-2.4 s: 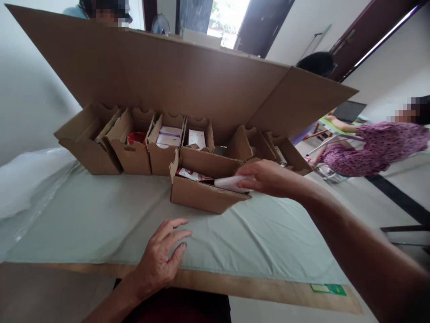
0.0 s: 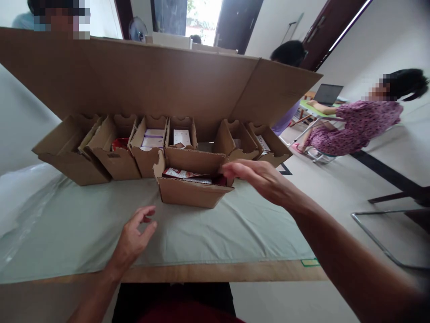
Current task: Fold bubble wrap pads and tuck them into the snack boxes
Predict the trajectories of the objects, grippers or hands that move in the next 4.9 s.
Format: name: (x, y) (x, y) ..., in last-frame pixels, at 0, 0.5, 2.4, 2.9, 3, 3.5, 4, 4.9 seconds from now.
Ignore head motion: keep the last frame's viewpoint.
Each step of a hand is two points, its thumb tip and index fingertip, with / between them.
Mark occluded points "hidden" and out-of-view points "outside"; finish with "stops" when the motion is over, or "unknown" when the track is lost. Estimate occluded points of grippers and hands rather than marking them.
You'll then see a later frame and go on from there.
cardboard box with red snack pouches: (191, 181) (198, 188) (190, 211) (205, 219) (204, 216) (214, 183) (216, 162) (215, 150)
folded bubble wrap pad: (200, 180) (204, 188) (204, 204) (219, 208) (218, 201) (222, 171) (221, 152) (219, 140)
left hand: (155, 220)/(155, 209) (178, 204)/(171, 190) (174, 274)/(163, 244) (182, 251)/(180, 233) (188, 245)/(185, 231) (201, 212)/(196, 197) (202, 186)/(198, 174) (207, 179)/(198, 164)
right hand: (233, 165)/(226, 178) (219, 202)/(218, 194) (236, 196)/(219, 187) (221, 232)/(219, 213) unknown

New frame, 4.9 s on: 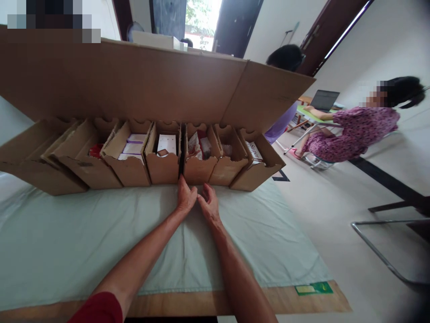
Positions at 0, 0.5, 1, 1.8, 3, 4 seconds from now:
cardboard box with white snack carton: (165, 156) (165, 155) (174, 200) (199, 242) (181, 220) (190, 214)
left hand: (193, 187)/(184, 171) (165, 247)/(171, 229) (136, 251)/(137, 231) (151, 221)/(156, 200) (151, 233)/(152, 209) (164, 227)/(155, 205)
right hand: (197, 194)/(201, 183) (173, 170)/(170, 158) (197, 217)/(193, 221) (191, 254)/(196, 221) (208, 272)/(208, 252) (188, 221)/(187, 196)

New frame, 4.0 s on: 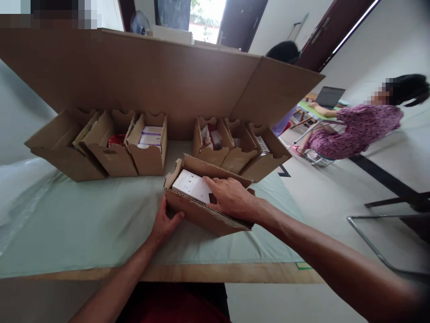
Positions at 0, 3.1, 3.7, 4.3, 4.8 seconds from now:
cardboard box with white snack carton: (207, 199) (211, 177) stops
bubble wrap sheet: hidden (64, 216) (149, 225) (141, 226) (141, 226)
left hand: (183, 211)/(172, 192) (119, 225)/(124, 226) (124, 235)/(130, 221) outside outside
right hand: (207, 204)/(205, 183) (129, 222)/(130, 224) (171, 209)/(174, 201) (163, 234)/(163, 221) (162, 234)/(164, 220)

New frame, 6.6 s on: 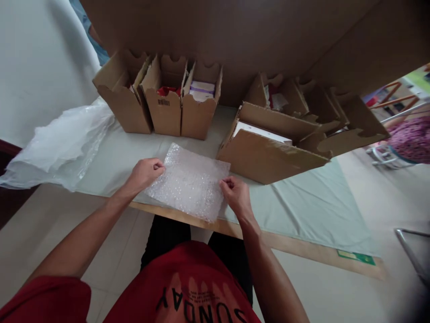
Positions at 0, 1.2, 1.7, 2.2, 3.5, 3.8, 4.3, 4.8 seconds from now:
bubble wrap sheet: (189, 190) (189, 184) (191, 185) (193, 189) (198, 185) (197, 184) (198, 188) (198, 187)
bubble wrap sheet: (189, 180) (189, 182) (191, 184) (194, 188) (198, 184) (197, 183) (199, 188) (199, 187)
left hand: (163, 168)/(163, 170) (155, 183)/(156, 175) (165, 202)/(169, 195) (171, 198)/(177, 201) (178, 182)/(176, 187) (171, 187)/(172, 181) (173, 180)/(163, 184) (174, 179)/(175, 166)
right hand: (220, 180)/(220, 185) (209, 205)/(205, 196) (211, 217)/(204, 208) (211, 223)/(208, 206) (219, 201)/(219, 188) (220, 198)/(219, 188) (222, 194)/(222, 185) (220, 193)/(229, 181)

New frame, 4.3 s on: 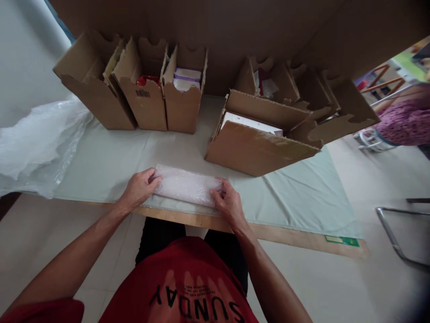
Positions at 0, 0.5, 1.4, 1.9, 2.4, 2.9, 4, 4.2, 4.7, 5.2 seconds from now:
bubble wrap sheet: (187, 186) (187, 185) (189, 192) (184, 189) (186, 191) (186, 179) (184, 173) (184, 172) (185, 172) (188, 174)
bubble wrap sheet: (187, 186) (187, 185) (189, 192) (184, 189) (186, 191) (186, 179) (184, 173) (184, 172) (185, 172) (188, 174)
left hand: (159, 179)/(149, 184) (162, 178)/(162, 164) (166, 170)/(176, 175) (165, 176)/(164, 162) (167, 166)/(167, 164) (176, 154)/(182, 144) (172, 193)/(175, 196) (173, 188)/(172, 191) (172, 182)/(174, 170) (176, 191)/(186, 186)
right hand: (212, 190)/(212, 180) (211, 188)/(220, 175) (213, 226)/(208, 220) (203, 198)/(205, 192) (202, 206)/(205, 209) (198, 204)/(193, 195) (190, 198)/(188, 194) (192, 186)/(193, 191) (193, 182)/(193, 177) (197, 193)/(201, 174)

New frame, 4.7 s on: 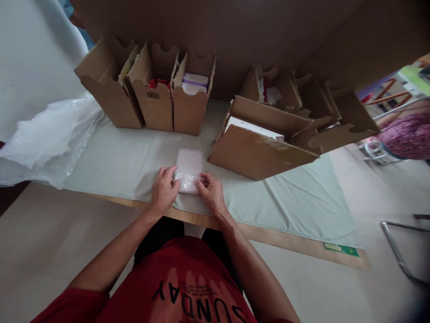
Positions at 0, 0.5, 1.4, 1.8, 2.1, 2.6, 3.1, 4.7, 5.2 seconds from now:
bubble wrap sheet: (189, 171) (192, 173) (196, 184) (195, 184) (202, 186) (216, 216) (239, 205) (291, 144) hidden
bubble wrap sheet: (189, 171) (192, 173) (196, 184) (195, 184) (202, 186) (216, 216) (239, 205) (291, 144) hidden
left hand: (176, 180)/(178, 168) (179, 188)/(189, 185) (185, 182)/(186, 174) (185, 183)/(183, 170) (191, 196)/(188, 179) (207, 221)/(210, 218) (229, 213)/(230, 195) (208, 195)/(209, 195) (207, 196)/(208, 195)
right hand: (196, 181)/(196, 177) (199, 192)/(204, 174) (202, 184)/(204, 178) (200, 185)/(203, 181) (203, 194)/(210, 195) (221, 223)/(216, 215) (261, 212)/(250, 184) (289, 148)/(292, 148) (279, 145)/(285, 146)

